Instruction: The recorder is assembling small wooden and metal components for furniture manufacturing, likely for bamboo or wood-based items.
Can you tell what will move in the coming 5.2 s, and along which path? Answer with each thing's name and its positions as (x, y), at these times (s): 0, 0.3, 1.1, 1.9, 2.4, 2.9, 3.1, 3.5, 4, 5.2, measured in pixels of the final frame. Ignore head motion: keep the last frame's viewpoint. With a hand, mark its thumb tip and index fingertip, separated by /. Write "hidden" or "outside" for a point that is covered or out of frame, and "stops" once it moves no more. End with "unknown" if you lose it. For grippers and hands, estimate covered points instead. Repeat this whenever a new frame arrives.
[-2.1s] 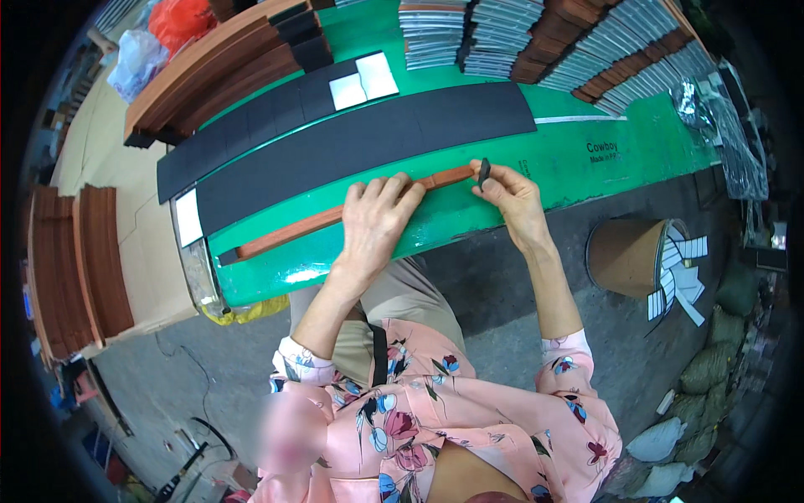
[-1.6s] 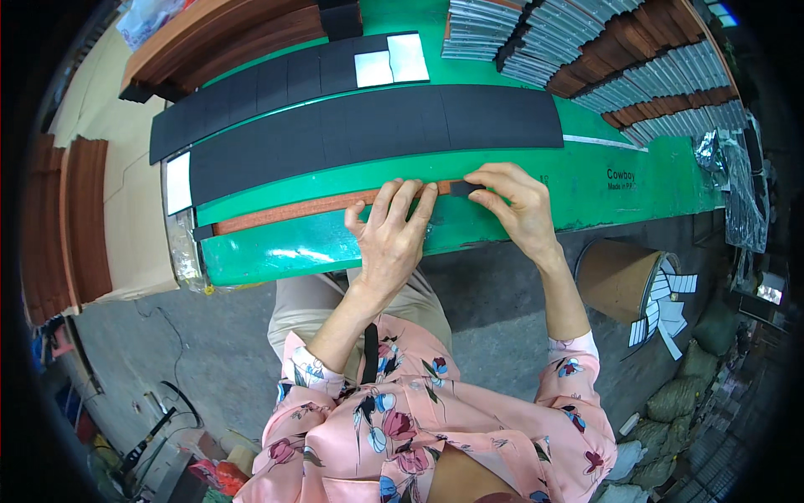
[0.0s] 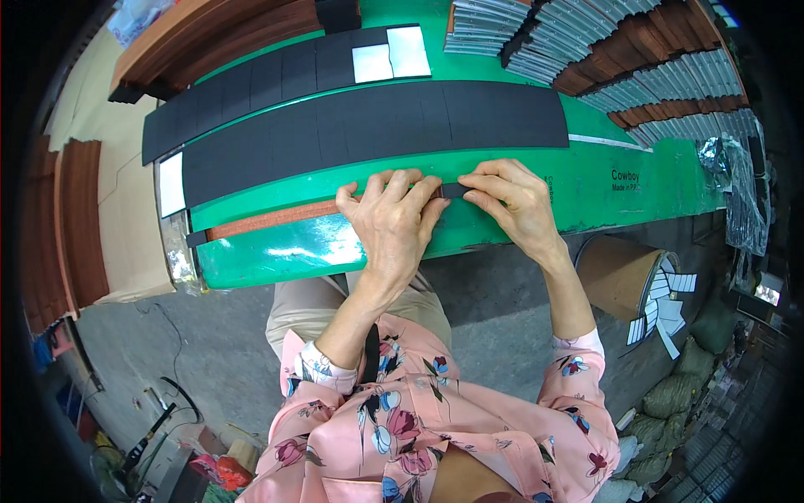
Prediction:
curved reddish wooden piece: hidden (328, 208) (335, 206) (330, 207) (333, 202) (183, 40) outside outside stops
curved reddish wooden piece: (60, 224) (60, 224) (60, 224) (60, 224) (60, 224) (60, 224) (60, 224) (60, 224) (60, 235) (308, 283)
right hand: (471, 197)/(469, 180) (471, 200)/(468, 179) (480, 196)/(481, 179) (467, 214)/(469, 184) (505, 177)/(493, 168) (425, 10)/outside outside outside (279, 147)/(262, 144) (373, 287)/(354, 247)

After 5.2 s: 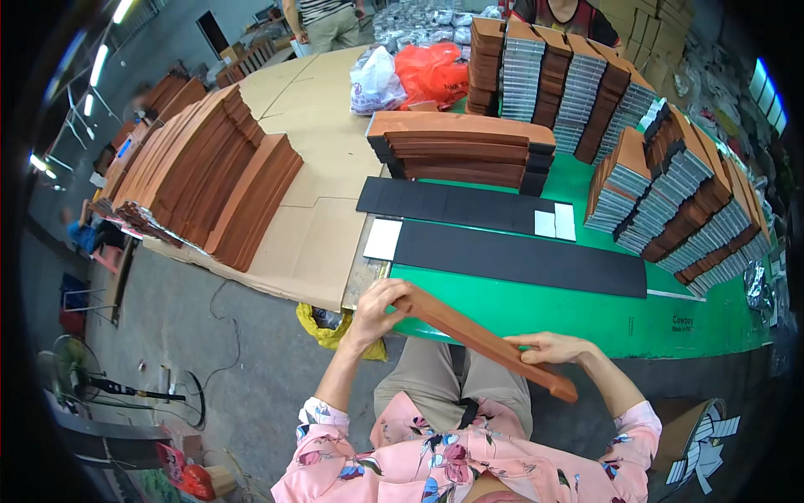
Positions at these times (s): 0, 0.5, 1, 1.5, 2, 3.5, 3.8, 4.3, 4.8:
curved reddish wooden piece: (484, 340) (502, 303) (492, 303) (513, 303) (513, 303) (513, 303) (513, 303) (506, 306) (504, 307)
small black foam pad: hidden hidden hidden hidden (542, 212) (517, 355) (537, 372) (595, 308) (587, 311)
left hand: (407, 311)/(409, 288) (432, 291)/(423, 270) (431, 308)/(425, 285) (439, 251)/(442, 232) (525, 252)/(531, 227) (506, 352)/(513, 345) (521, 374)/(536, 364) (573, 317)/(573, 299) (574, 315)/(572, 306)
right hand: (520, 357)/(505, 336) (540, 322)/(541, 307) (540, 305)/(538, 289) (556, 227)/(557, 225) (542, 220)/(545, 207) (520, 363)/(513, 353) (548, 378)/(545, 365) (599, 315)/(599, 303) (594, 317)/(595, 305)

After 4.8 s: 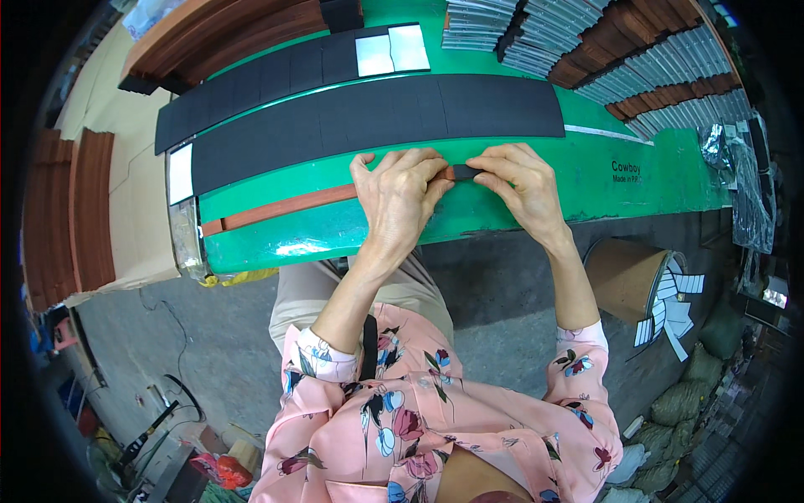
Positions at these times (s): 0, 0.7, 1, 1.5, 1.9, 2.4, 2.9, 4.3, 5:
left hand: (447, 182)/(441, 168) (448, 184)/(440, 169) (448, 184)/(440, 168) (447, 184)/(440, 165) (449, 182)/(442, 162) (444, 182)/(452, 160) (447, 195)/(460, 163) (215, 202)/(209, 184) (214, 205)/(207, 188)
right hand: (481, 179)/(478, 163) (476, 179)/(472, 163) (476, 179)/(472, 163) (478, 180)/(473, 160) (487, 182)/(487, 158) (480, 186)/(469, 160) (491, 194)/(476, 154) (399, 47)/(394, 36) (365, 107)/(364, 108)

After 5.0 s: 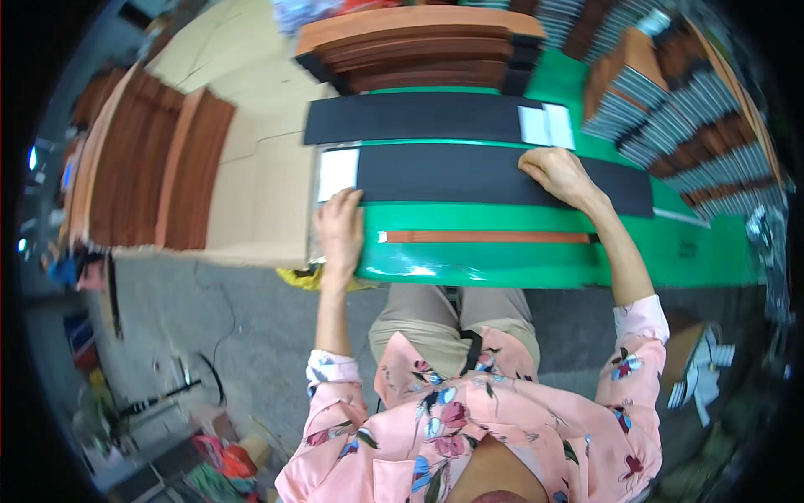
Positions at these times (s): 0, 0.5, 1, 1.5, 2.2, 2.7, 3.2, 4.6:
curved reddish wooden piece: (492, 236) (492, 236) (492, 236) (492, 236) (492, 236) (492, 236) (492, 236) (511, 234)
small black foam pad: hidden (366, 197) (368, 197) (368, 194) (371, 153) (396, 271) (414, 299) (404, 234)
left hand: (357, 213)/(355, 194) (360, 213)/(339, 190) (361, 213)/(340, 192) (359, 210)/(348, 193) (354, 211)/(341, 192) (399, 279)/(390, 261) (404, 303)/(397, 287) (401, 246)/(394, 226)
right hand: (525, 167)/(522, 167) (380, 202)/(354, 193) (383, 201)/(358, 192) (383, 203)/(357, 191) (375, 161)/(369, 137) (414, 277)/(404, 269) (427, 315)/(422, 296) (417, 242)/(411, 227)

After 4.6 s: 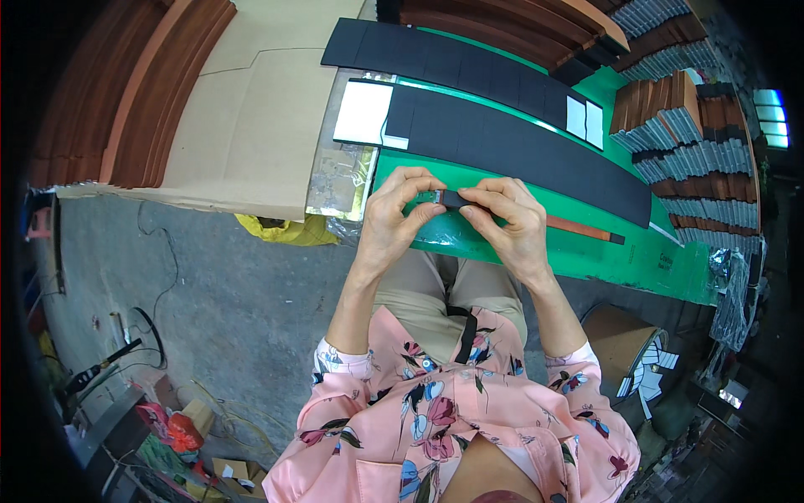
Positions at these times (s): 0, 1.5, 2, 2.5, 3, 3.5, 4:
curved reddish wooden piece: (545, 220) (540, 219) (540, 219) (542, 221) (544, 221) (549, 230) (561, 230)
small black foam pad: (454, 199) (446, 204) (449, 199) (449, 206) (469, 198) (475, 203) (467, 231)
left hand: (443, 211)/(440, 187) (443, 213)/(438, 190) (440, 207)/(436, 185) (438, 211)/(436, 189) (440, 204)/(438, 184) (444, 221)/(437, 176) (457, 242)/(452, 227)
right hand: (466, 212)/(466, 193) (464, 214)/(466, 199) (461, 213)/(461, 191) (463, 218)/(463, 200) (476, 212)/(478, 198) (488, 211)/(491, 204) (484, 237)/(487, 229)

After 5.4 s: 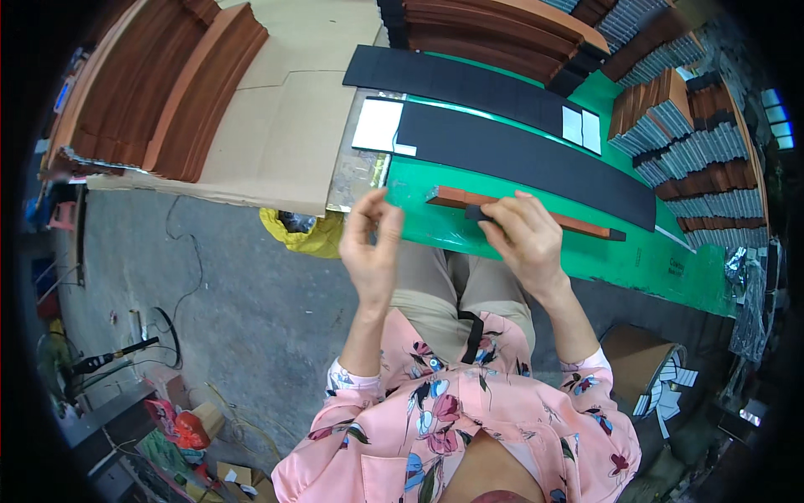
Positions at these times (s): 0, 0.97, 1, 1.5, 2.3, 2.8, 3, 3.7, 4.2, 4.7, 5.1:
curved reddish wooden piece: (540, 214) (530, 215) (529, 214) (532, 215) (538, 216) (538, 216) (538, 212) (550, 222) (528, 229) outside outside
small black foam pad: (617, 235) (617, 235) (617, 235) (617, 235) (617, 235) (617, 235) (617, 235) (619, 239) (596, 252) hidden hidden
small black foam pad: (477, 213) (453, 198) (452, 198) (452, 197) (452, 197) (452, 201) (448, 199) (437, 199) hidden hidden hidden
left hand: (403, 212)/(397, 201) (443, 207)/(439, 189) (443, 206)/(439, 189) (443, 207)/(440, 190) (440, 206)/(437, 188) (445, 199)/(442, 192) (443, 198)/(439, 195) (445, 190)/(447, 184) (431, 216)/(417, 196) outside outside
right hand: (483, 225)/(488, 211) (462, 208)/(464, 193) (462, 208)/(463, 192) (462, 208)/(464, 192) (469, 211)/(471, 185) (464, 210)/(467, 196) (460, 207)/(465, 197) (565, 213)/(571, 200) (607, 243)/(600, 244) (638, 75)/(641, 58) (599, 40)/(605, 30)

